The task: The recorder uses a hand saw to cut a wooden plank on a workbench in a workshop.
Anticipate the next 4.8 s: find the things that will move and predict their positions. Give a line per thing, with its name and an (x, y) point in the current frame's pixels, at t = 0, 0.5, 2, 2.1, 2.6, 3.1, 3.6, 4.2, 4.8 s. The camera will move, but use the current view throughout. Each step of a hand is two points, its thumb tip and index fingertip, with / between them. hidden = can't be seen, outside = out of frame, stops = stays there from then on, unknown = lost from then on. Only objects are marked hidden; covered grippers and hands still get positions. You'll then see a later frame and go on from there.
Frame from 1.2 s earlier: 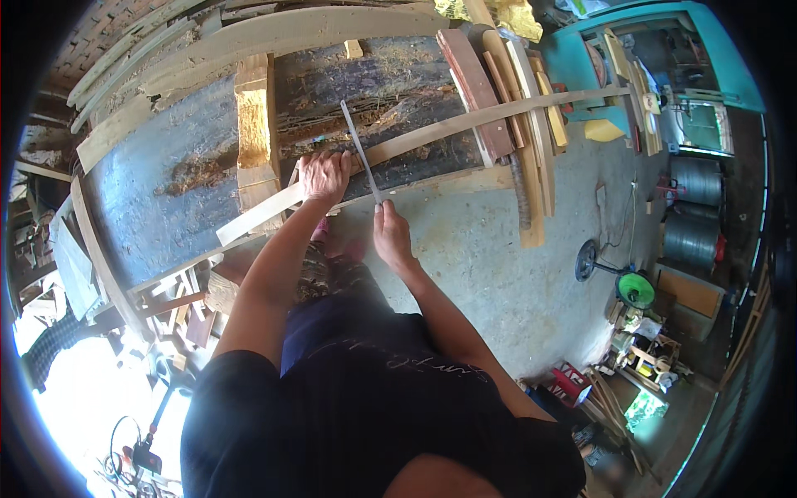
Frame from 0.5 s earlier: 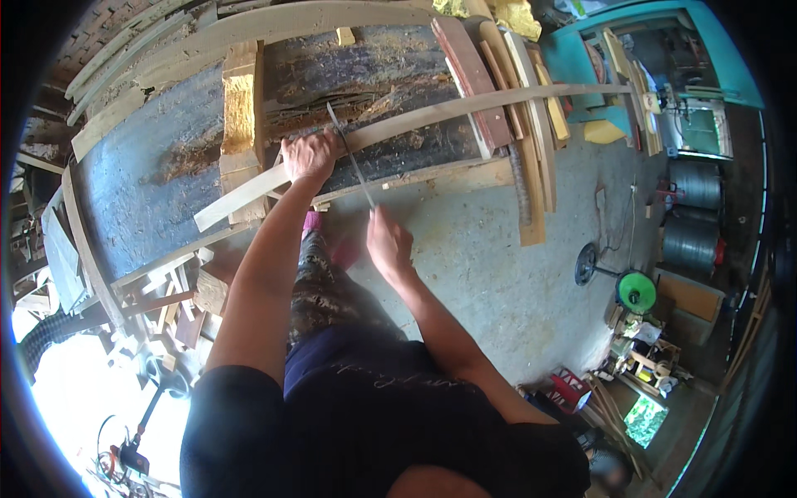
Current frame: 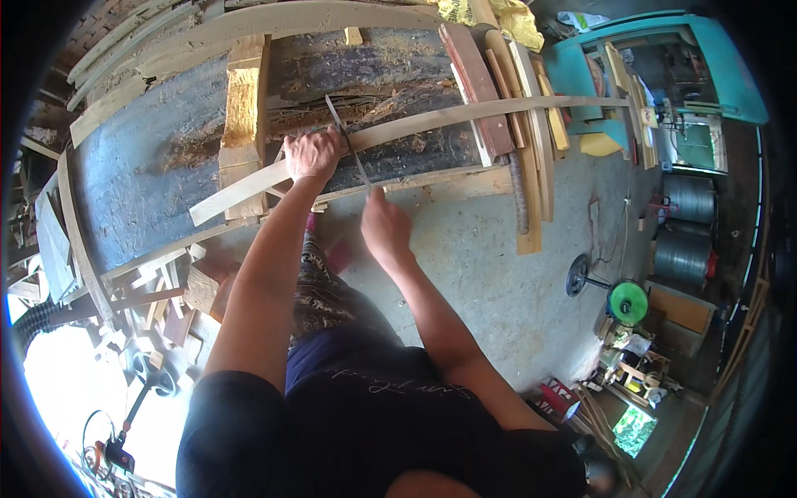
narrow-bladed hand saw: (350, 144) (342, 131) (345, 120) (344, 140) (350, 144) (340, 123) (335, 108) (334, 133) (334, 120)
long thin wooden plank: (418, 123) (418, 124) (423, 123) (414, 125) (425, 122) (435, 125) (434, 118) (462, 118) (426, 123)
left hand: (331, 128)/(323, 148) (332, 129)/(324, 148) (335, 129)/(328, 148) (330, 131)/(324, 148) (331, 131)/(324, 151) (332, 137)/(323, 158) (325, 130)/(316, 148) (296, 234)/(309, 164) (332, 162)/(325, 156)
right hand: (370, 202)/(374, 203) (367, 182)/(371, 184) (360, 171)/(367, 172) (364, 191)/(371, 192) (368, 200)/(375, 202) (355, 174)/(361, 178) (349, 168)/(353, 171) (352, 188)/(358, 185) (352, 174)/(356, 175)

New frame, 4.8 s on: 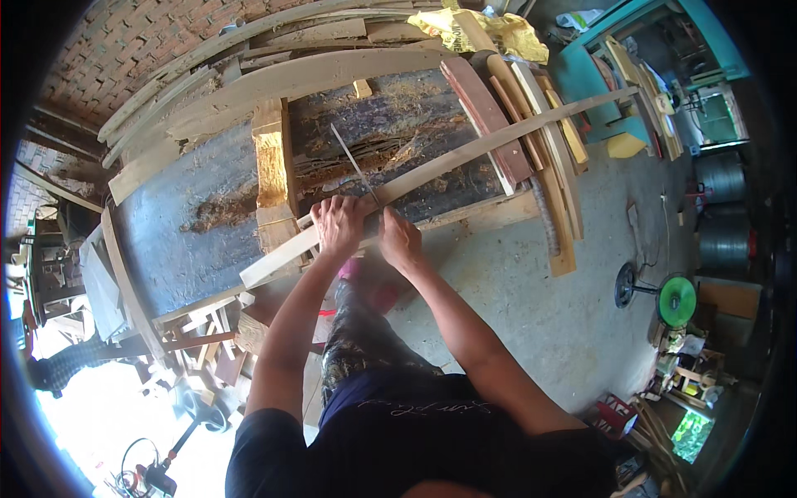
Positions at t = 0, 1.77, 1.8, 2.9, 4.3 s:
narrow-bladed hand saw: (359, 171) (367, 171) (367, 165) (363, 164) (375, 190)
left hand: (363, 211)/(355, 205) (360, 176)/(354, 197) stops
right hand: (383, 219)/(387, 221) (396, 234)/(400, 238) (394, 229)/(397, 232) (386, 220)/(390, 222) (404, 244)/(407, 246)

